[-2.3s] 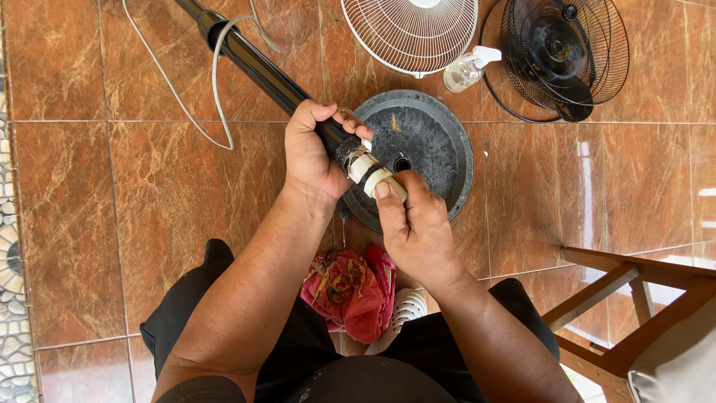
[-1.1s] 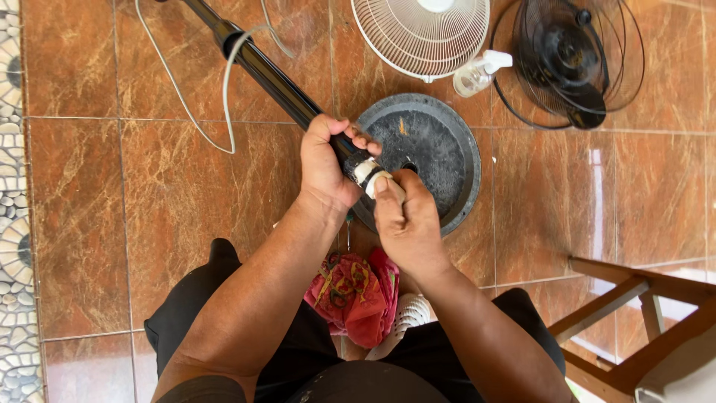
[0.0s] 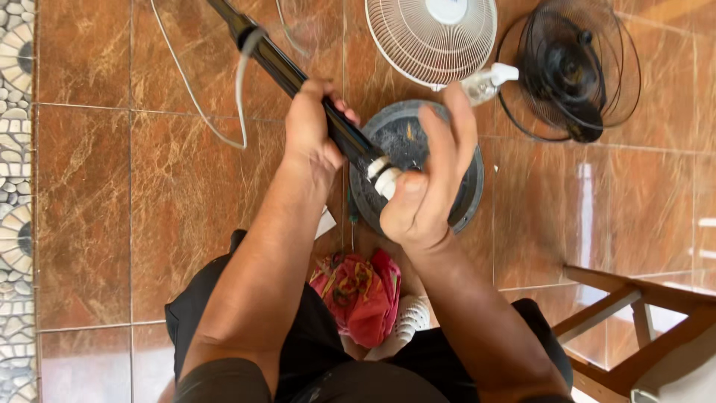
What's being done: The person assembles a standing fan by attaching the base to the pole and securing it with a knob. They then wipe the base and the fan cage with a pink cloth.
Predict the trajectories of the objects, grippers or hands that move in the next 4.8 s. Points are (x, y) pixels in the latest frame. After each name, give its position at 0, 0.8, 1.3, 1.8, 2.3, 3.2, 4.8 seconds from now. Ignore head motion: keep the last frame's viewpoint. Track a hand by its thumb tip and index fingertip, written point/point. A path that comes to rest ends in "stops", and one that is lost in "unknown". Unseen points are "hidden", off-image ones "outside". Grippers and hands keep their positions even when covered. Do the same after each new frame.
black fan pole with motor and cord: (289, 78) (313, 97) (310, 94) (322, 103) (325, 103) (324, 108) (291, 102)
white threaded pole connector: (387, 179) (399, 193) (403, 190) (403, 191) (400, 188) (400, 190) (306, 143)
left hand: (332, 80)/(332, 93) (376, 124)/(370, 128) (371, 121)/(370, 127) (371, 126)/(371, 131) (374, 123)/(372, 127) (370, 121)/(369, 127) (269, 88)/(264, 77)
right hand: (409, 185)/(424, 119) (390, 206)/(410, 193) (389, 214)/(396, 205) (390, 205)/(392, 197) (386, 212)/(398, 196) (387, 212)/(395, 201) (504, 282)/(498, 271)

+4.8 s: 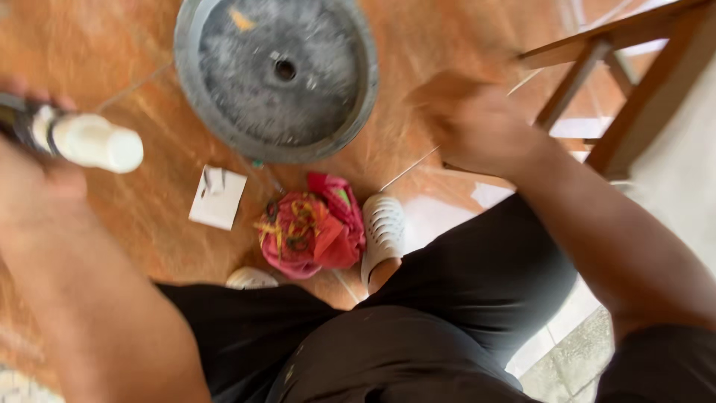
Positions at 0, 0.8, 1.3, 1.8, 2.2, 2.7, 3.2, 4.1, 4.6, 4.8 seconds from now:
black fan pole with motor and cord: (17, 121) outside outside outside outside outside outside (26, 163) (15, 167) outside
white threaded pole connector: (98, 142) outside (101, 173) outside outside outside (116, 23) (234, 221) (228, 213) (218, 198)
green and black screwdriver: (260, 166) (264, 178) (221, 179) hidden hidden hidden (32, 146) (152, 196) (140, 167) (105, 164)
left hand: outside outside outside outside outside outside outside (81, 161)/(120, 166) (99, 152)/(110, 169) (71, 143)/(90, 160)
right hand: (432, 111)/(416, 105) (299, 204)/(298, 191) (265, 170)/(276, 182) (363, 155)/(337, 158) (266, 135)/(277, 154) (287, 97)/(289, 125) (262, 128)/(283, 153) (232, 232)/(235, 207) (219, 222)/(230, 202) (225, 213)/(225, 181)

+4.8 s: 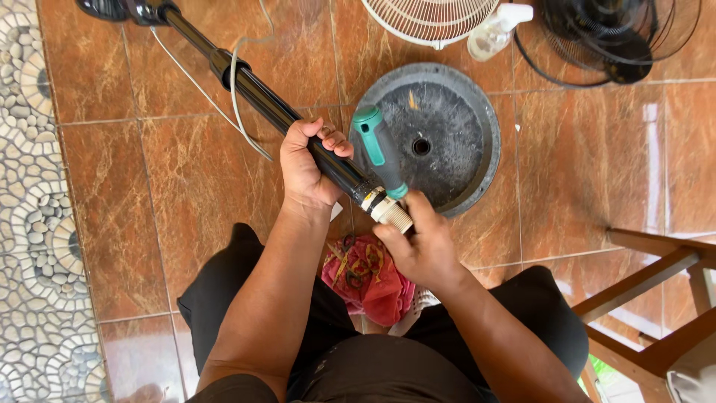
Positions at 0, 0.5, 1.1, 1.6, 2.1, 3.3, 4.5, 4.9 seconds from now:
black fan pole with motor and cord: (264, 101) (197, 103) (197, 115) (236, 109) (297, 121) (298, 133) (309, 127) (307, 138)
white threaded pole connector: (388, 210) (370, 208) (361, 212) (379, 216) (387, 214) (372, 216) (368, 210) (361, 225)
green and black screwdriver: (383, 157) (428, 233) (458, 156) (360, 236) hidden hidden hidden hidden
left hand: (314, 117)/(313, 133) (245, 115)/(252, 122) (241, 124)/(246, 129) (288, 121)/(291, 135) (347, 143)/(341, 149) (337, 149)/(329, 153) (335, 144)/(333, 150) (335, 141)/(334, 146)
right hand: (388, 224)/(399, 202) (427, 266)/(422, 259) (430, 198)/(421, 204) (380, 230)/(383, 229) (365, 226)/(374, 225) (358, 232)/(361, 222) (345, 236)/(352, 227) (347, 233)/(353, 222)

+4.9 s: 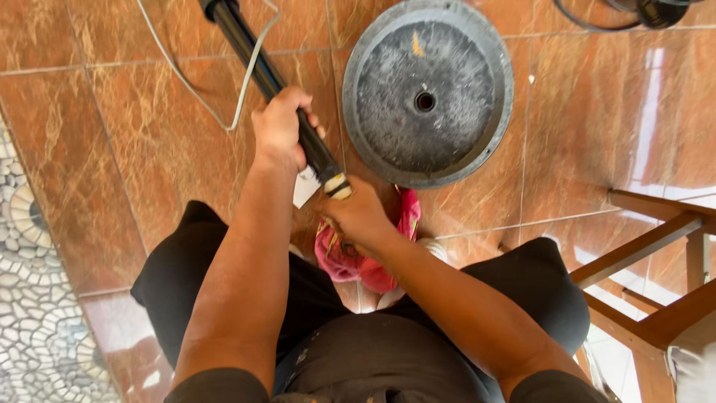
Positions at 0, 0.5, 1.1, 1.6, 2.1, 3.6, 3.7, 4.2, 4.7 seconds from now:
black fan pole with motor and cord: (266, 78) (266, 68) (267, 73) (271, 58) (288, 54) (274, 25) stops
white threaded pole connector: (339, 189) (339, 182) (343, 208) (342, 179) (355, 151) (352, 149) (351, 150) (349, 151) (347, 156)
left hand: (304, 82)/(303, 90) (302, 81)/(300, 88) (298, 80)/(297, 86) (266, 26)/(270, 39) outside/(279, 13) (298, 31)/(292, 47) (299, 34)/(291, 48) (301, 39)/(294, 52) (296, 42)/(290, 56)
right hand: (322, 200)/(329, 185) (315, 195)/(320, 181) (323, 213)/(335, 202) (333, 204)/(335, 201) (355, 169)/(346, 174) (346, 156)/(339, 172) (344, 159)/(343, 175) (344, 156)/(335, 171) (331, 166)/(331, 165)

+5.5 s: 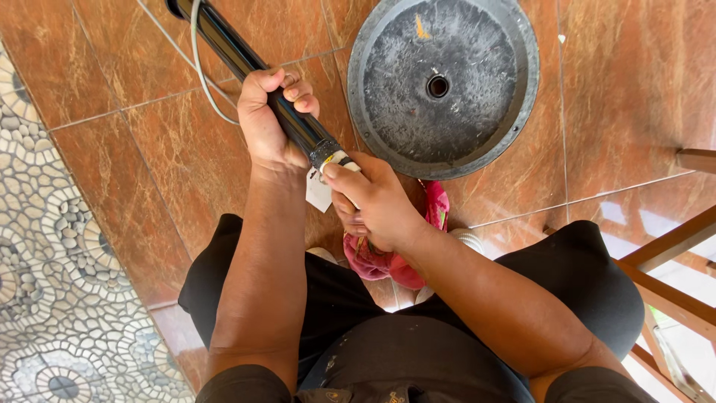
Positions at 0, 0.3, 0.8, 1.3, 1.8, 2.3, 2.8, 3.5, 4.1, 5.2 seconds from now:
black fan pole with motor and cord: (244, 63) (255, 71) (256, 73) (260, 72) (260, 69) (251, 67) (249, 66) (256, 62) (229, 63) (163, 118)
white threaded pole connector: (341, 167) (346, 171) (348, 167) (352, 167) (359, 161) (352, 167) (354, 166) (363, 167) (353, 213) (345, 183)
left hand: (275, 70)/(274, 82) (288, 74)/(286, 81) (290, 70)/(289, 78) (292, 68)/(292, 72) (292, 60)/(295, 66) (292, 63)/(292, 71) (293, 69)/(292, 77) (310, 78)/(307, 83) outside outside
right hand: (330, 171)/(329, 182) (330, 186)/(358, 172) (334, 182)/(359, 161) (332, 176)/(350, 158) (329, 173)/(343, 147) (329, 173)/(346, 163) (333, 181)/(349, 173) (337, 181)/(352, 169) (336, 217)/(347, 198) (424, 159)/(445, 148)

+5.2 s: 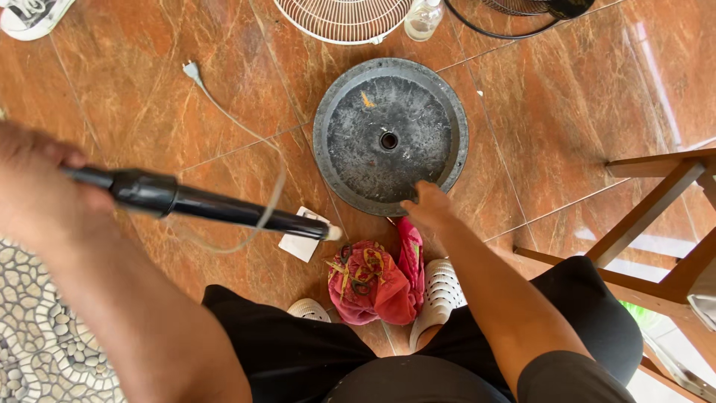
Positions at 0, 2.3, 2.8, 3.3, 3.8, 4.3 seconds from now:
black fan pole with motor and cord: (179, 199) hidden hidden (164, 185) (163, 172) (171, 169)
white threaded pole connector: (333, 233) hidden hidden (350, 141) (332, 131) (332, 135)
round black fan base: (389, 138) (366, 110) (375, 111) (379, 119) (382, 120) (369, 119)
right hand: (399, 207)/(415, 196) (359, 149)/(364, 136) (420, 114)/(416, 96) (423, 128)/(418, 110) (424, 131)/(420, 115) (404, 136)/(399, 121)

